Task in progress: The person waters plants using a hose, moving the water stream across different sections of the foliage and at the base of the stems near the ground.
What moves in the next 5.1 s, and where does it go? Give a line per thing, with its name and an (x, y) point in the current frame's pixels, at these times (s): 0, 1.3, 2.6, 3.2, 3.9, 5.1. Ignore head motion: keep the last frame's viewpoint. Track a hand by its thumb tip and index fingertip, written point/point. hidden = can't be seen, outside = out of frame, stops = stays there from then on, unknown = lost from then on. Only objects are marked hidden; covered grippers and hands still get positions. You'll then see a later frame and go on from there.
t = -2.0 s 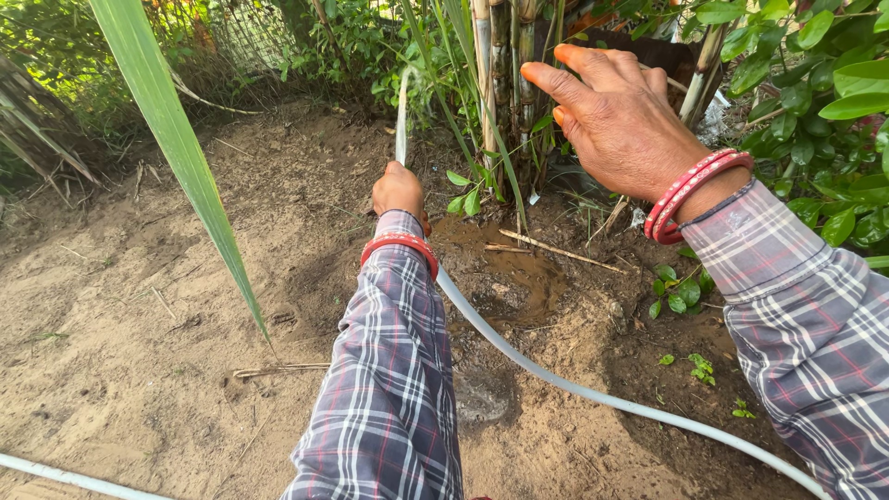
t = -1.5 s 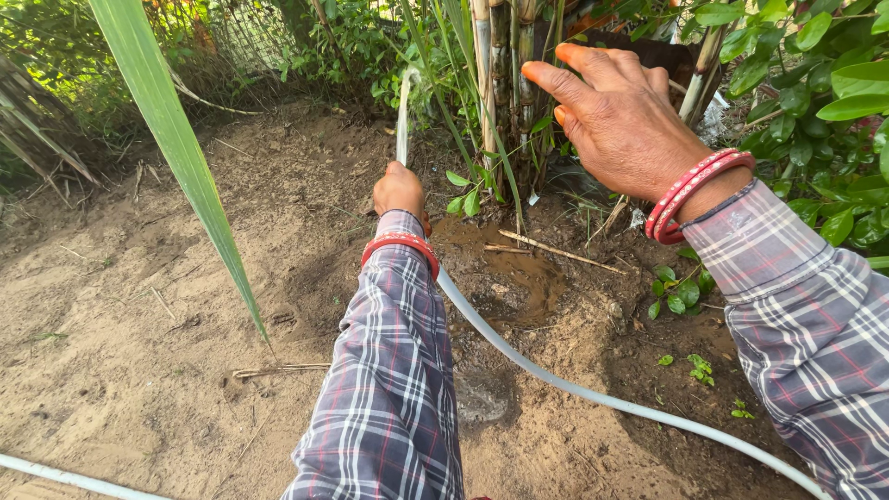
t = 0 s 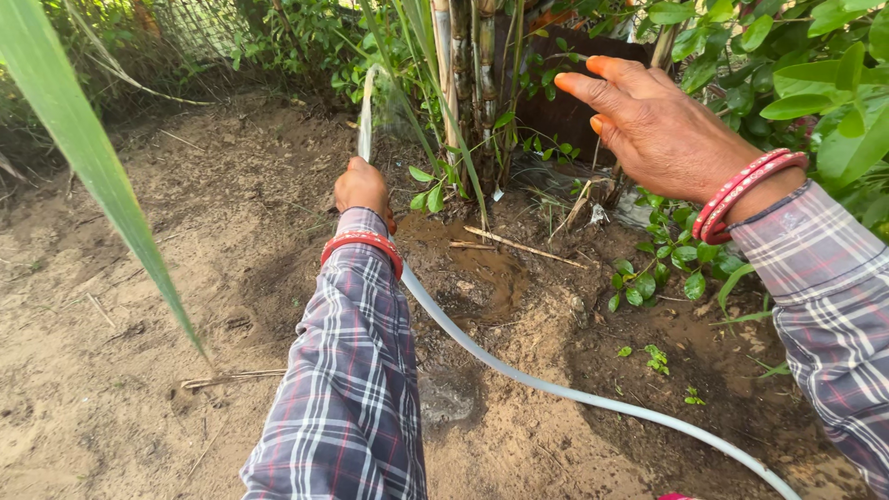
right hand: (596, 129)/(565, 78) (590, 125)/(558, 73) (608, 120)/(578, 73) (626, 127)/(593, 80) (619, 126)/(589, 78) (613, 137)/(587, 86)

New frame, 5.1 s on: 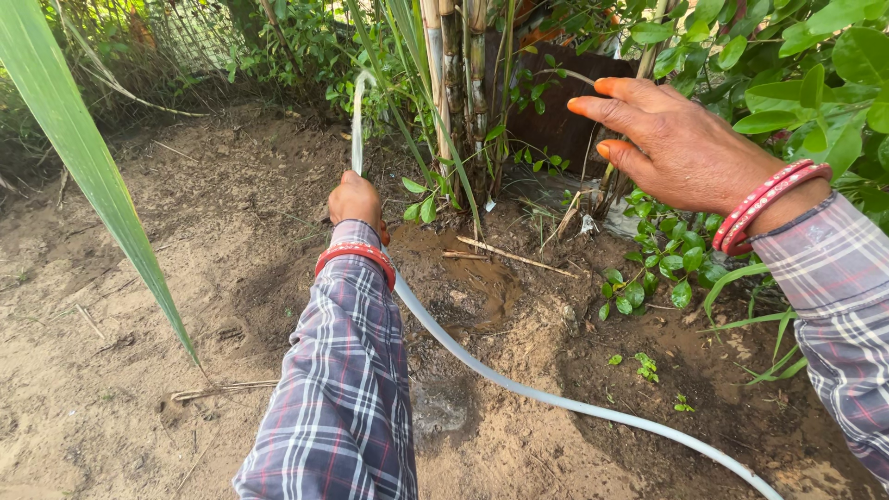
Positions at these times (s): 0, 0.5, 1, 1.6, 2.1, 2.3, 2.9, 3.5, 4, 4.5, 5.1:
light blue-grey garden hose: (501, 381) (501, 383) (501, 380) (503, 381) (504, 381) (504, 384) (509, 396) (560, 437) (577, 439) (568, 441) (605, 436)
left hand: (342, 174)/(366, 196) (343, 174)/(363, 195) (344, 172)/(367, 193) (346, 171)/(369, 193) (347, 177)/(368, 196) (349, 181)/(366, 201) (384, 180)/(403, 209) (448, 191)/(449, 202) (478, 212)/(473, 210) (523, 250)/(520, 247) (530, 257)/(528, 251)
right hand: (601, 151)/(576, 102) (604, 148)/(579, 98) (602, 149)/(577, 98) (597, 148)/(574, 97) (601, 152)/(576, 100) (601, 151)/(578, 104) (606, 158)/(584, 117) (614, 159)/(593, 117) (621, 167)/(599, 127) (613, 178)/(592, 145) (629, 214)/(611, 187)

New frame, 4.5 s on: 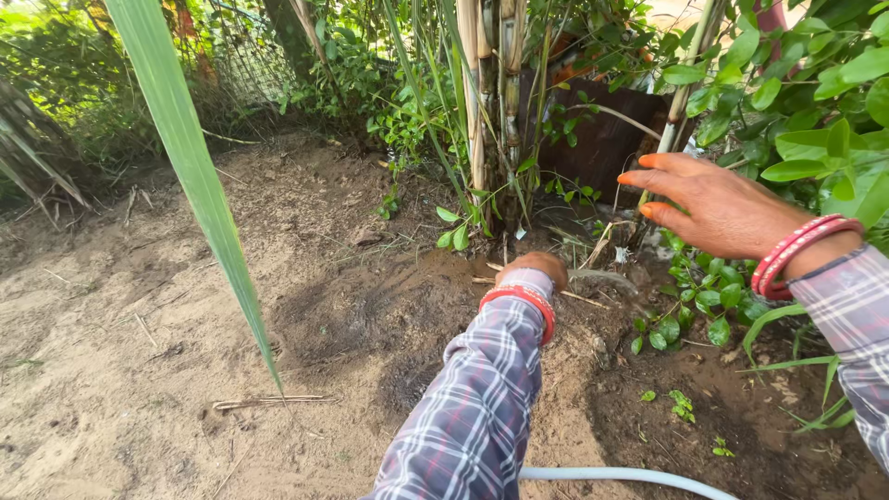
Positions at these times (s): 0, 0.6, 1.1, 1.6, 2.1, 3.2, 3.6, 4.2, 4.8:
light blue-grey garden hose: (597, 474) (637, 472) (653, 474) stops
left hand: (554, 277)/(551, 274) (561, 284)/(559, 278) (563, 292)/(575, 286) (584, 302)/(580, 306) (597, 293)/(578, 311) (590, 288)/(580, 297) (599, 268)/(574, 294) (595, 274)/(574, 293) (589, 260)/(564, 292)
right hand: (645, 212)/(625, 180) (662, 246)/(644, 220) (686, 284)/(672, 268) (667, 274)/(654, 260) (687, 269)/(666, 254) (692, 258)/(668, 245) (695, 255)/(670, 244) (690, 254)/(665, 241) (683, 247)/(660, 234)

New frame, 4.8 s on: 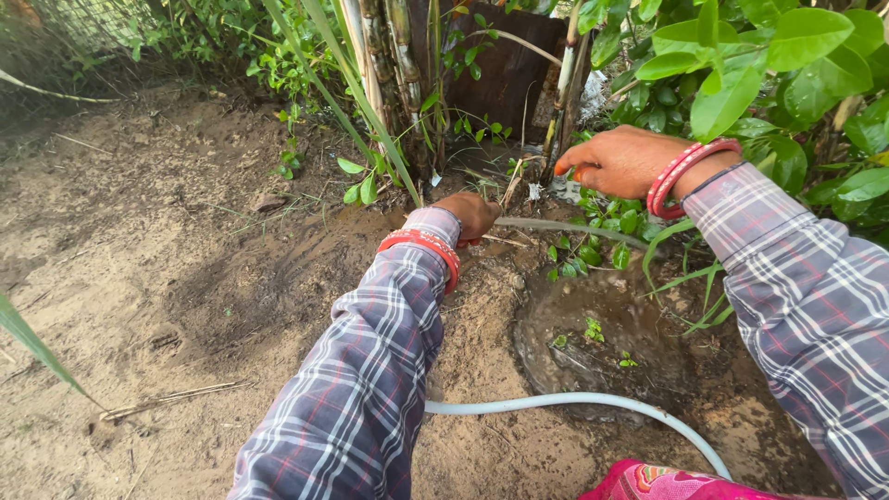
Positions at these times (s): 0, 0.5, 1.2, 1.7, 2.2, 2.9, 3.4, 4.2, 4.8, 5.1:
left hand: (495, 203)/(473, 240) (480, 220)/(471, 236) (494, 216)/(471, 243) (505, 230)/(499, 239) (528, 237)/(529, 244) (542, 246)/(550, 249) (541, 245)/(561, 240) (542, 242)/(558, 233) (527, 230)/(538, 227) (479, 216)/(504, 200)
right hand: (581, 180)/(560, 168) (585, 175)/(562, 166) (599, 172)/(574, 161) (604, 173)/(579, 162) (600, 174)/(576, 165) (596, 181)/(570, 173) (564, 196)/(537, 190) (539, 193)/(513, 189) (544, 176)/(518, 167) (541, 162)/(519, 152)

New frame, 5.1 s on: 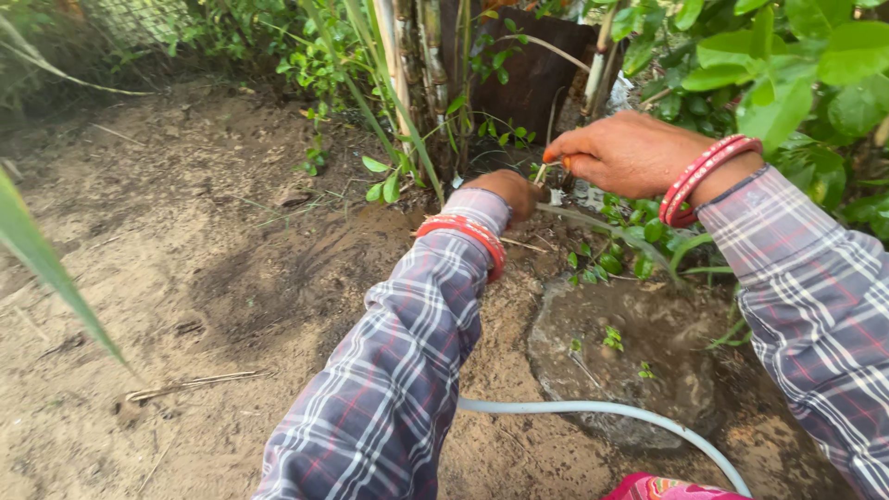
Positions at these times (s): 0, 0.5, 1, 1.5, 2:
light blue-grey garden hose: (583, 406) (506, 393) (451, 366) (436, 347) (439, 342)
left hand: (505, 217)/(530, 203) (351, 138)/(346, 158) (295, 143)/(304, 166) (277, 158)/(315, 171) (286, 147)/(314, 164)
right hand: (571, 166)/(549, 156) (529, 134)/(512, 121) (466, 131)/(450, 116) (423, 81)/(410, 63) (440, 128)/(395, 67)

